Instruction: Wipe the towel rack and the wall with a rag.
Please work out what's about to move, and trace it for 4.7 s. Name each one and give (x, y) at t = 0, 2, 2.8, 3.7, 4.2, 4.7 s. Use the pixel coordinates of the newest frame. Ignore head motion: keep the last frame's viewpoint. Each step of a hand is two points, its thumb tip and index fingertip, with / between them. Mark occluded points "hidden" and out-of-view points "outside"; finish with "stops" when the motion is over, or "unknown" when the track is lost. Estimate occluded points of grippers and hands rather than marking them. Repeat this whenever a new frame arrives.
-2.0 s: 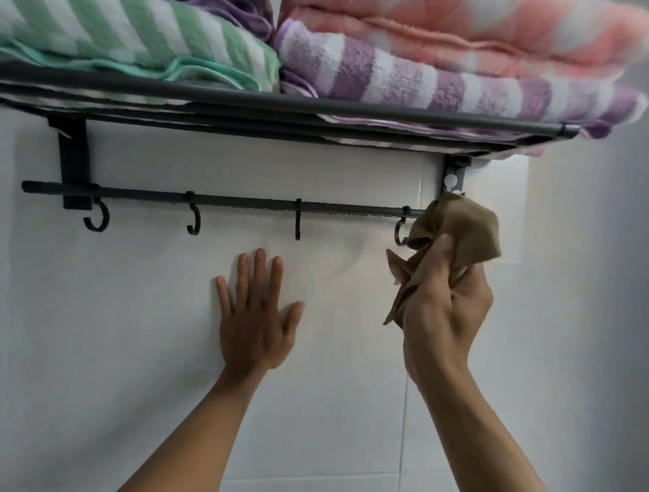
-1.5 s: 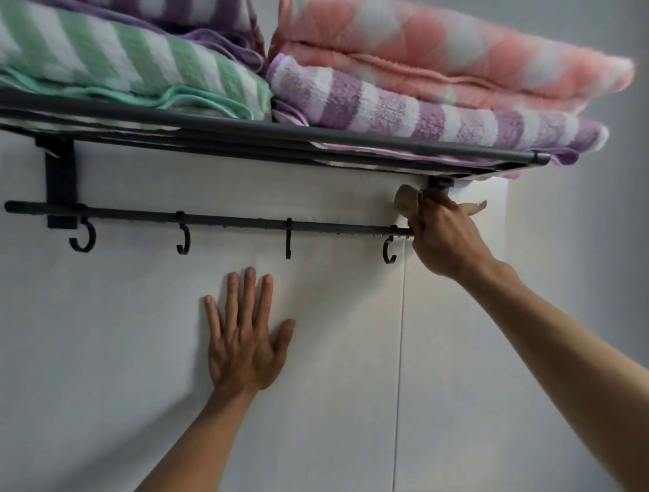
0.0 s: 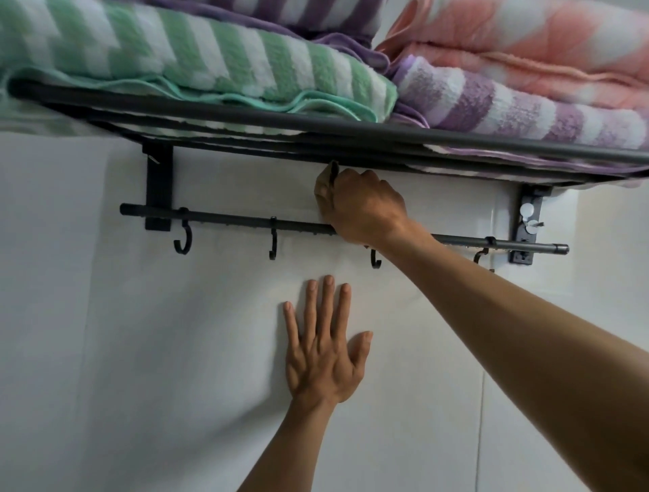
brown rag: (326, 190) (260, 210) (390, 223) (571, 268) (520, 272) (515, 263)
right hand: (326, 185)/(333, 196) (282, 204)/(276, 219) (423, 217)/(406, 218) (571, 299)/(555, 257) (520, 290)/(520, 272) (513, 259)/(506, 248)

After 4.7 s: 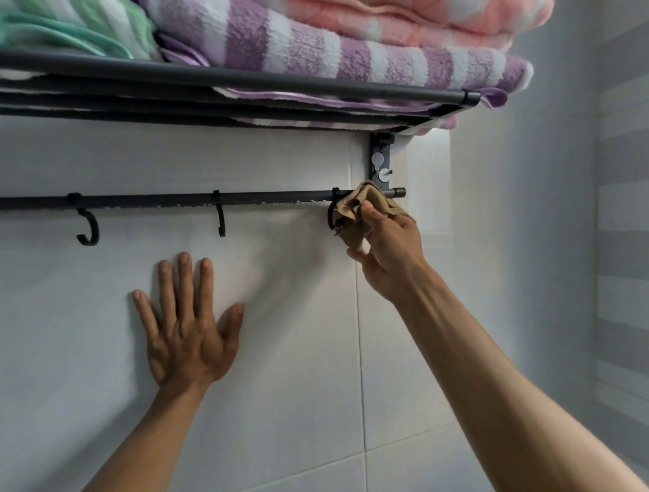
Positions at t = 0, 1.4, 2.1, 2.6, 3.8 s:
brown rag: (361, 211) (364, 216) (369, 209) (319, 280) (246, 224)
right hand: (359, 207)/(352, 197) (372, 216)/(363, 201) (374, 199)/(359, 197) (329, 264)/(315, 260) (251, 199)/(244, 205)

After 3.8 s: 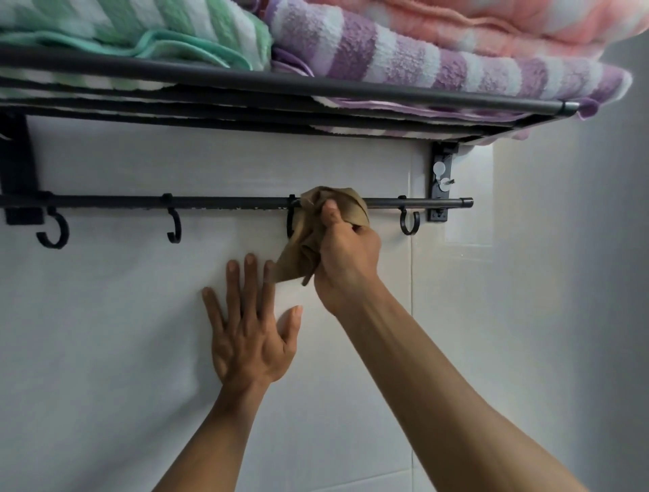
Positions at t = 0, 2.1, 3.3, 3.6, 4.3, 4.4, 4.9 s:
brown rag: (316, 229) (224, 264) (180, 233) (246, 240) (196, 233) (188, 240) (81, 329)
left hand: (291, 307)/(262, 266) (217, 309)/(190, 270) (114, 313)/(70, 266) (112, 313)/(67, 267) (114, 311)/(69, 265) (115, 312)/(70, 265) (125, 317)/(74, 268)
right hand: (323, 205)/(316, 210) (262, 233)/(249, 229) (192, 216)/(175, 208) (257, 214)/(255, 203) (207, 212)/(193, 197) (206, 214)/(197, 201) (141, 296)/(104, 294)

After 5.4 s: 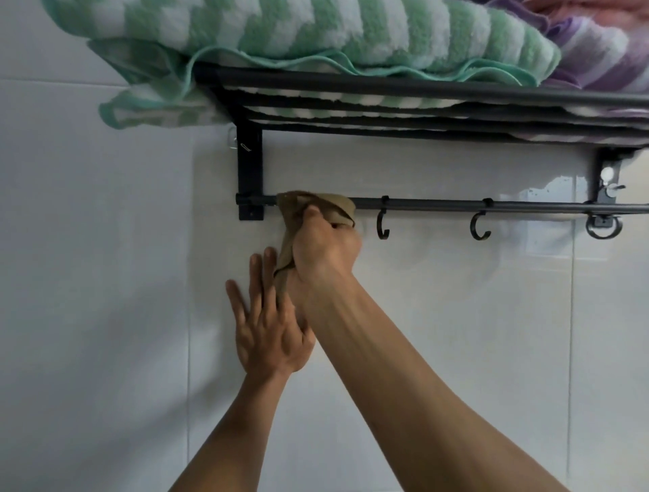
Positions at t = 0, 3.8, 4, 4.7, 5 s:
brown rag: (306, 221) (336, 261) (392, 269) (595, 274) (552, 283)
left hand: (310, 324)/(281, 267) (300, 302)/(271, 271) (313, 303)/(278, 258) stops
right hand: (308, 211)/(302, 208) (368, 217)/(359, 213) (429, 232)/(419, 224) (570, 268)/(541, 270) (523, 275)/(533, 276)

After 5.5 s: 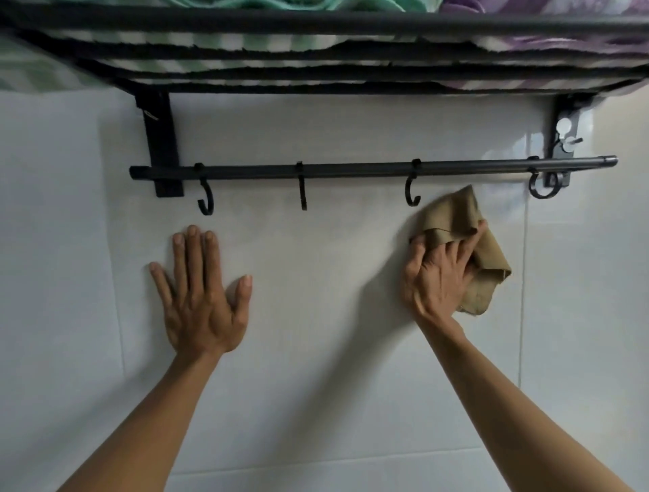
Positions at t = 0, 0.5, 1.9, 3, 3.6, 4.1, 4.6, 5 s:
brown rag: (463, 243) (293, 228) (401, 303) (334, 388) (212, 420) (189, 477) (240, 451) outside
left hand: (242, 275)/(202, 233) (204, 276)/(178, 240) (189, 286)/(167, 250) (188, 353)/(176, 319) (162, 385)/(166, 355) (170, 432)/(171, 469) (239, 434)/(258, 430) (462, 468)/(504, 483)
right hand: (423, 236)/(433, 235) (245, 247)/(254, 228) (392, 327)/(410, 288) (303, 411)/(336, 365) (195, 452)/(189, 403) outside/(161, 483) outside outside/(574, 459)

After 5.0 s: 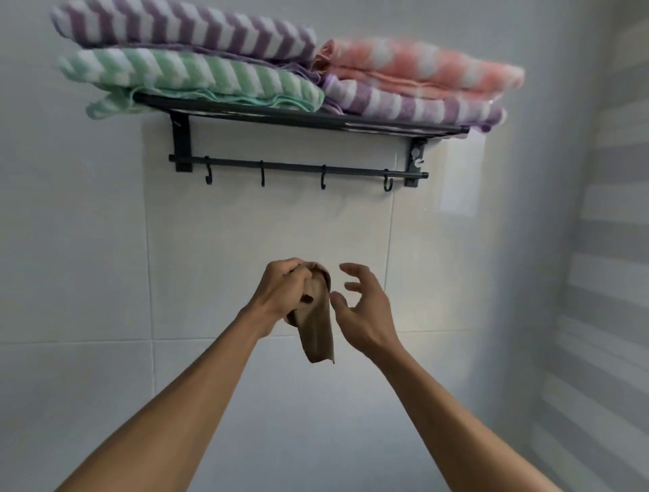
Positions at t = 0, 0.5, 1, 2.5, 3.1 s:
brown rag: (314, 309) (515, 415) (557, 408) outside outside
left hand: (305, 273)/(318, 279) (537, 346)/(508, 348) (542, 342)/(543, 348) (634, 327)/outside outside
right hand: (336, 295)/(337, 269) (536, 342)/(533, 351) (579, 352)/(578, 351) outside outside

